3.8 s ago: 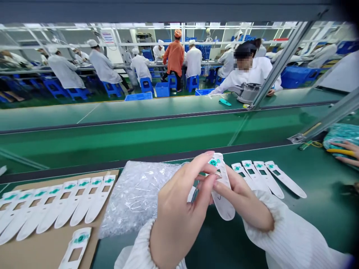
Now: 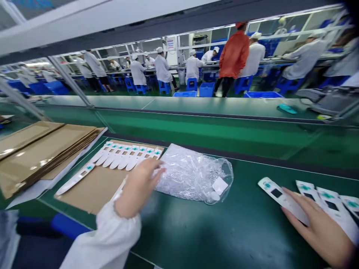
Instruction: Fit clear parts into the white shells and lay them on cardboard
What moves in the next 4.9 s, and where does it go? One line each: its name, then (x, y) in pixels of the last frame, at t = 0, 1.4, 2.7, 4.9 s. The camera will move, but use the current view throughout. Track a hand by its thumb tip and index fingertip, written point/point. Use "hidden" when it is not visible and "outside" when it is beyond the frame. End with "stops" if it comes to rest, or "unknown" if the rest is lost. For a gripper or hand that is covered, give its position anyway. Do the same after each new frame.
white shell with green button: (282, 199) (245, 169) (258, 185) (131, 192)
white shell with green button: (311, 197) (311, 197) (311, 197) (297, 203)
left hand: (164, 169)/(165, 167) (240, 148)/(248, 148) (257, 161)/(268, 154) (211, 179)/(216, 185)
right hand: (283, 208)/(280, 189) (238, 159)/(240, 141) (263, 154)/(250, 142) (296, 210)/(289, 192)

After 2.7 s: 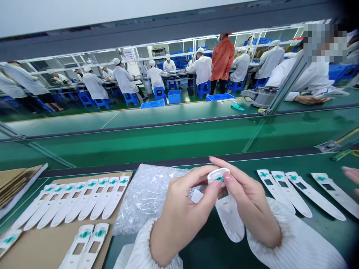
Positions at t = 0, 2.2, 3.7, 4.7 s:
white shell with green button: (226, 203) (76, 264) stops
white shell with green button: (274, 188) (264, 196) (205, 197) (211, 199)
left hand: (218, 181)/(226, 171) (189, 199)/(195, 204) (192, 174)/(196, 168) (201, 174)/(206, 168)
right hand: (222, 171)/(208, 160) (265, 202)/(256, 185) (201, 187)/(196, 161) (206, 182)/(199, 166)

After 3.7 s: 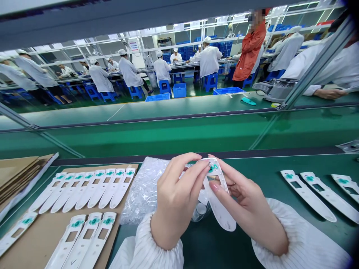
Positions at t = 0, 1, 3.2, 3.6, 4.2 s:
white shell with green button: (219, 194) (223, 197) hidden (91, 257) (91, 257)
white shell with green button: (307, 194) (307, 194) (307, 194) (280, 191) (229, 185)
left hand: (203, 169)/(207, 163) (214, 169)/(218, 164) (149, 196)/(152, 195) (197, 183)/(198, 189) (222, 178)/(221, 158)
right hand: (212, 183)/(208, 156) (219, 179)/(211, 161) unknown

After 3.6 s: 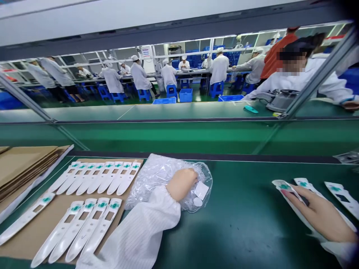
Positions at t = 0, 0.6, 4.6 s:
white shell with green button: (258, 180) (218, 169) (88, 228)
left hand: (195, 179)/(196, 185) (213, 165)/(214, 150) (203, 160)/(206, 147)

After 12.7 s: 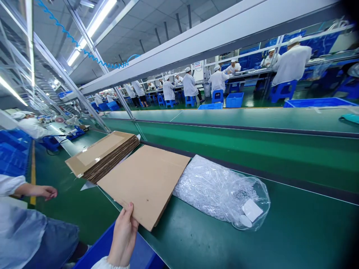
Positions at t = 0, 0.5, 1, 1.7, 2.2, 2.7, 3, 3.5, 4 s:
white shell with green button: hidden hidden outside (332, 210) (298, 189) (301, 192) (295, 198) (294, 194) (295, 199)
brown cardboard sheet: (145, 182) (182, 152) stops
small clear plastic part: hidden hidden hidden hidden (270, 170) (286, 169) (276, 162) (285, 163) (288, 169)
left hand: (134, 204)/(135, 196) (145, 221)/(142, 202) (224, 197)/(226, 198) (242, 176)/(247, 185) (267, 170)/(274, 170) (284, 171)/(300, 166) (272, 158)/(284, 159) (274, 166)/(290, 165) (280, 170)/(294, 172)

